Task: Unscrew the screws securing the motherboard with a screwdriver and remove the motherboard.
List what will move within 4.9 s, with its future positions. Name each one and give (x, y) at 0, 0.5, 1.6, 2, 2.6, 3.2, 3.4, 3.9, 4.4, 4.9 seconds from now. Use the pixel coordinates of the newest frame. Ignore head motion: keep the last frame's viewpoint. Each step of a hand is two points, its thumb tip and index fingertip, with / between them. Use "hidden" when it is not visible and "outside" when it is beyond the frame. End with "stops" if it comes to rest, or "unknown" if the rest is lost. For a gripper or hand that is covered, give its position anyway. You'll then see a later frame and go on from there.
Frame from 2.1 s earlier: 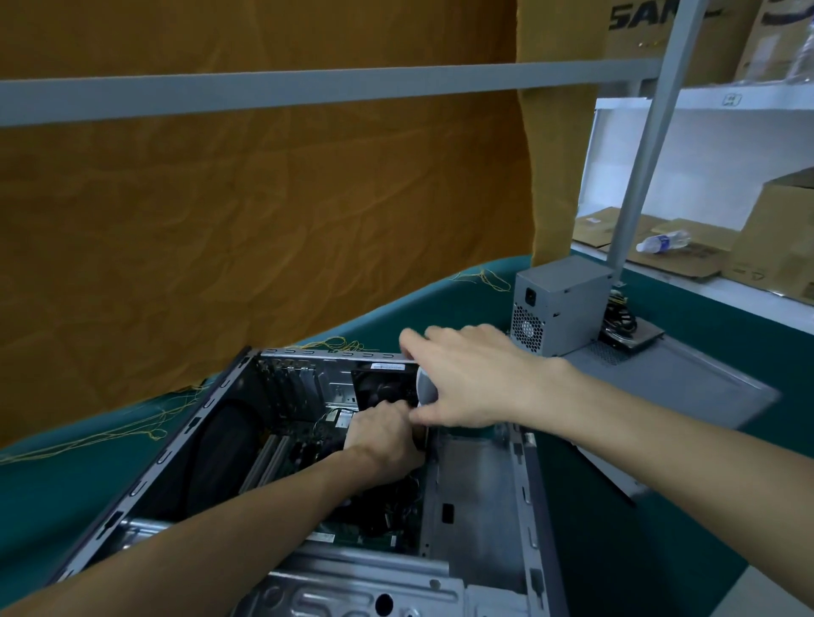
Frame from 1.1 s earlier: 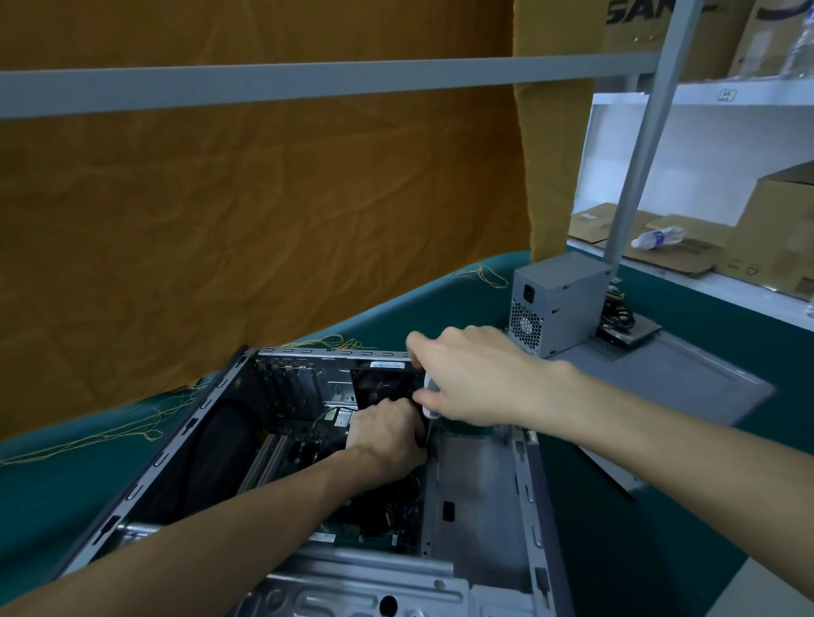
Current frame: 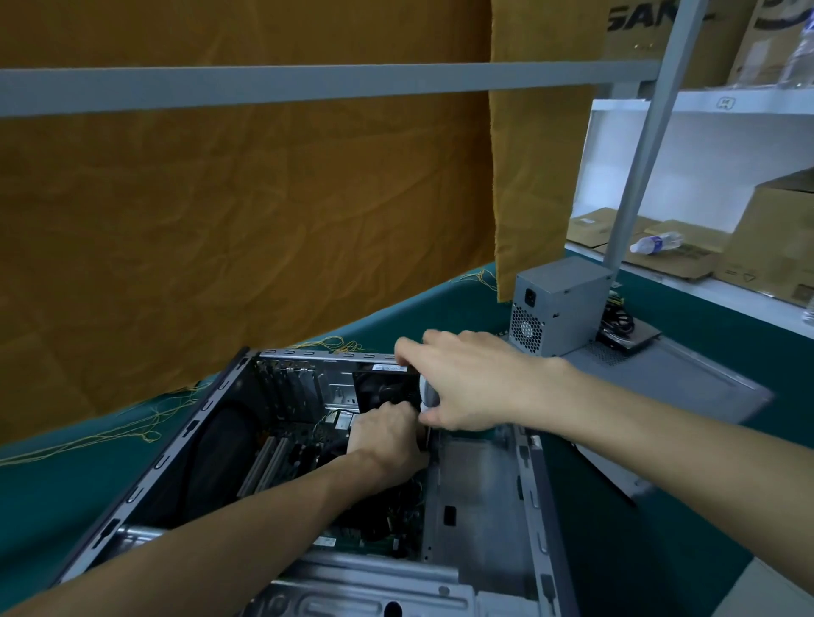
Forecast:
grey and white screwdriver: (427, 394) (485, 332) (451, 334) (450, 333) (450, 334) (448, 335) (441, 342) (540, 301) (521, 351) (555, 379)
open computer case: (341, 499) (341, 499) (341, 499) (341, 499) (341, 499) (341, 499) (341, 499) (332, 481) stops
small screw: hidden hidden hidden hidden hidden (421, 389) (401, 361) hidden hidden hidden
left hand: (422, 443)/(410, 421) (422, 441)/(416, 434) (425, 436)/(418, 431) (421, 432)/(418, 429) (419, 437)/(421, 433) (422, 385)/(420, 398) (402, 362)/(412, 371) (441, 344)/(441, 342) (438, 349)/(442, 357) (437, 350)/(439, 360)
right hand: (421, 402)/(410, 366) (480, 293)/(500, 308) (426, 343)/(428, 340) (425, 346)/(425, 339) (424, 348)/(424, 341) (414, 347)/(417, 348) (407, 357)/(411, 356) (516, 309)/(520, 318) (522, 361)/(526, 368) (563, 383)/(563, 375)

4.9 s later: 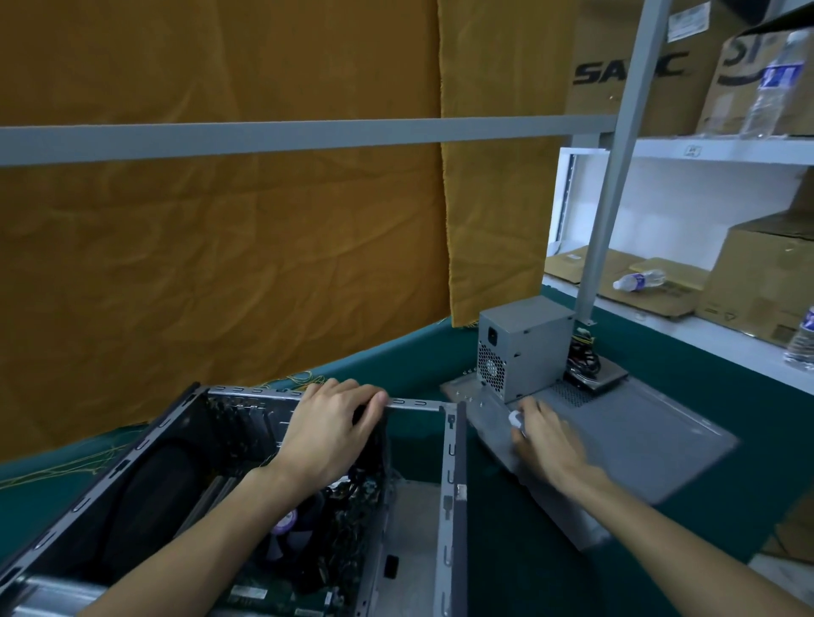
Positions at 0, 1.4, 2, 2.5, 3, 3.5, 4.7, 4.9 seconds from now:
open computer case: (267, 524) (280, 585) (279, 554) (247, 546) (250, 560) (226, 579) stops
green motherboard with cooler fan: (296, 534) (296, 534) (296, 534) (318, 547) (330, 562) (335, 578) stops
left hand: (381, 391)/(387, 401) (299, 472)/(232, 539) (270, 476)/(204, 519) (374, 560)/(360, 458) (399, 539)/(350, 470) (396, 526)/(341, 479) (395, 523)/(336, 488) (394, 524)/(335, 486)
right hand: (523, 424)/(524, 416) (427, 436)/(467, 453) (433, 465)/(449, 443) (380, 440)/(413, 421) (425, 437)/(418, 429) (418, 448)/(418, 510) (425, 446)/(420, 505) (424, 446)/(415, 490)

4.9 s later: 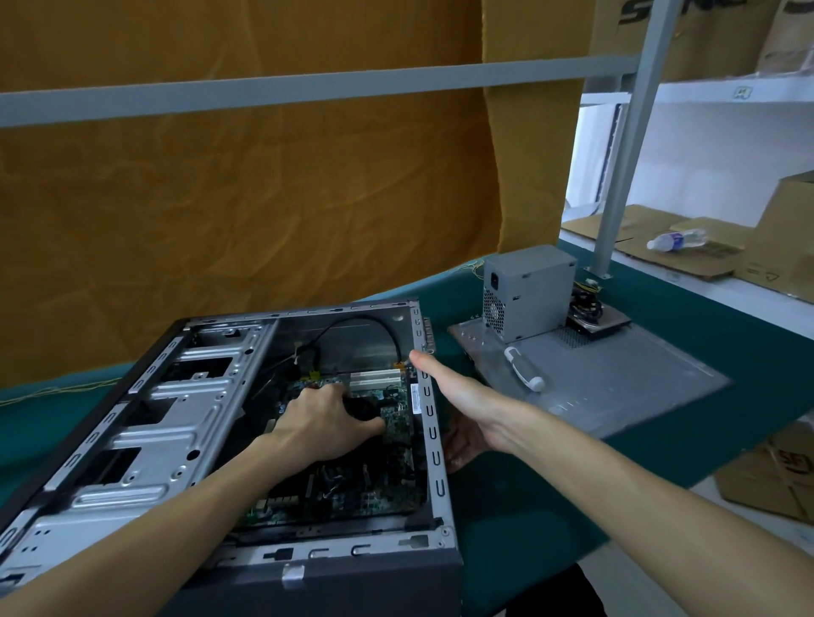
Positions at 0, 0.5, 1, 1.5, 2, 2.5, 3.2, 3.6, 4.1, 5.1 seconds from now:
left hand: (386, 417)/(343, 391) (386, 415)/(341, 388) (388, 424)/(340, 384) (386, 428)/(340, 381) (386, 425)/(342, 385) (383, 423)/(342, 393) (382, 423)/(340, 395) (383, 420)/(335, 390) (366, 422)/(326, 387) (273, 386)/(319, 341)
right hand: (406, 349)/(407, 396) (407, 352)/(408, 401) (405, 351)/(407, 406) (405, 353)/(408, 424) (404, 349)/(408, 380) (406, 351)/(405, 398) (405, 349)/(408, 406) (408, 349)/(409, 382) (410, 350)/(445, 346) (414, 339)/(438, 311)

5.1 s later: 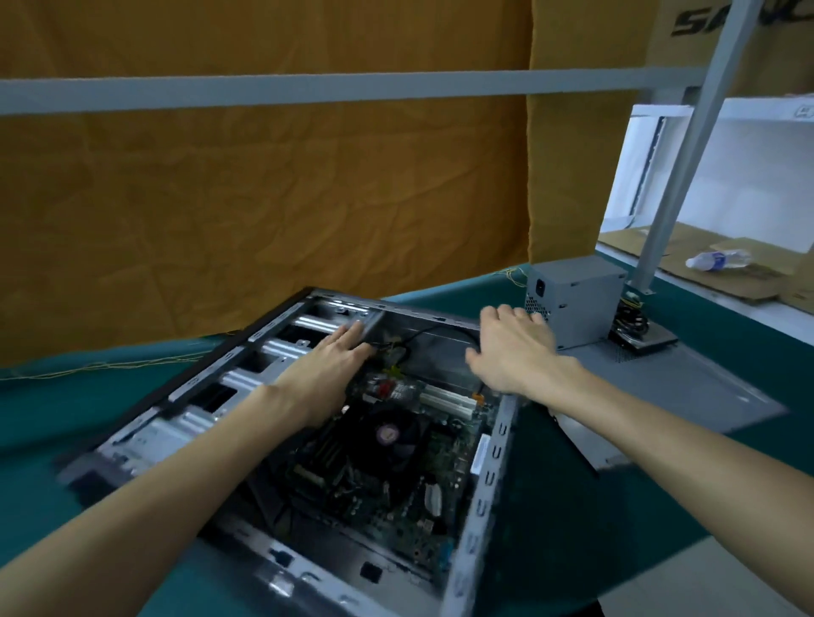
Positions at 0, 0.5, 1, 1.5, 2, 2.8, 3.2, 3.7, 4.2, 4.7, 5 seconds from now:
open computer case: (324, 439) (336, 440) (334, 448) (365, 452) (362, 432) (362, 432) (361, 430) (362, 440) (366, 446) (363, 442) (362, 439)
green motherboard with cooler fan: (392, 454) (408, 462) (388, 470) (405, 489) (404, 478) (404, 478) (404, 478) (402, 477) (421, 473) stops
left hand: (326, 378)/(371, 337) (424, 469)/(422, 418) (398, 468)/(403, 420) (420, 401)/(406, 397) (416, 366)/(417, 371) (422, 364)/(416, 365) (423, 361)/(421, 364) (444, 461)/(404, 407) (450, 463)/(410, 433) (427, 385)/(403, 402) (422, 363)/(413, 369)
right hand: (466, 342)/(490, 315) (470, 333)/(488, 338) (453, 330)/(465, 327) (439, 349)/(469, 345) (452, 324)/(470, 334) (447, 334)/(469, 336) stops

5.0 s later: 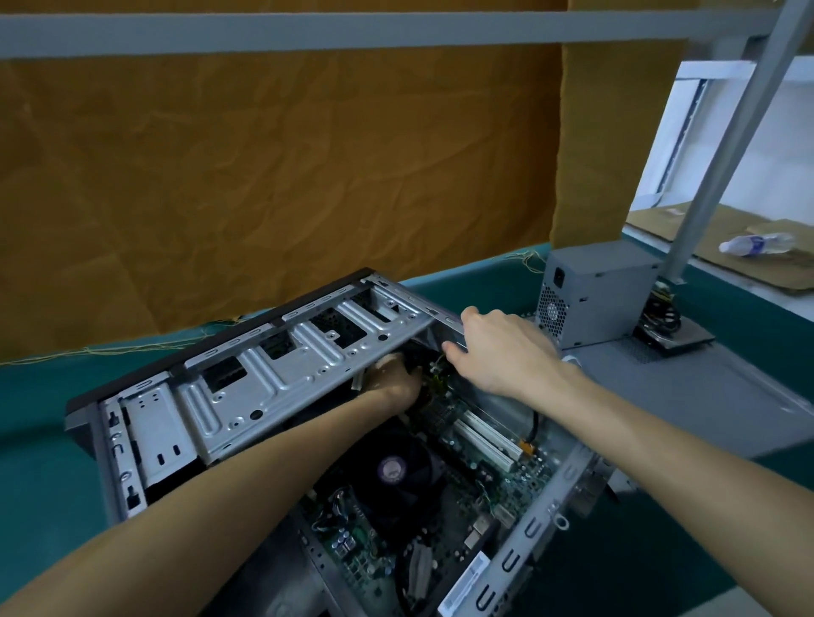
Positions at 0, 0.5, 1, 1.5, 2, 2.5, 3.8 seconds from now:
open computer case: (350, 452) (355, 434) stops
left hand: (422, 362)/(413, 367) (422, 364)/(420, 362) (417, 359)/(413, 359) (415, 354)/(410, 350) (421, 364)/(425, 364) stops

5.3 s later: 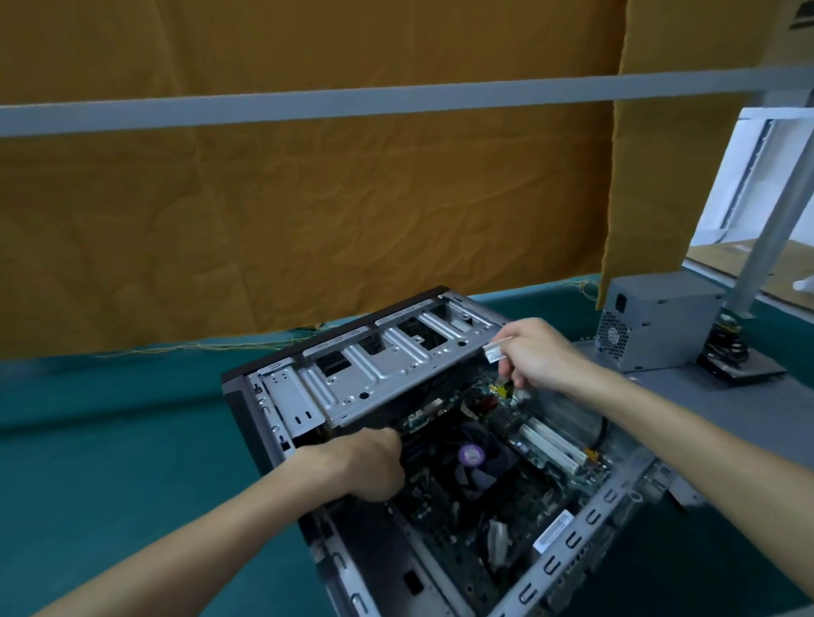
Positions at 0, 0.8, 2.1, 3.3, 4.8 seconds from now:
open computer case: (439, 452) (439, 452) (439, 452) (440, 440) (424, 432)
thin black cable: (439, 388) (409, 404) (393, 291) (349, 361) (349, 361)
left hand: (385, 466)/(385, 465) (385, 499)/(369, 514) (357, 296)/(361, 298) (502, 392)/(491, 402) (495, 372)/(489, 378)
right hand: (506, 345)/(487, 351) (466, 409)/(471, 416) (423, 287)/(435, 307) (502, 327)/(533, 347) (493, 318)/(516, 335)

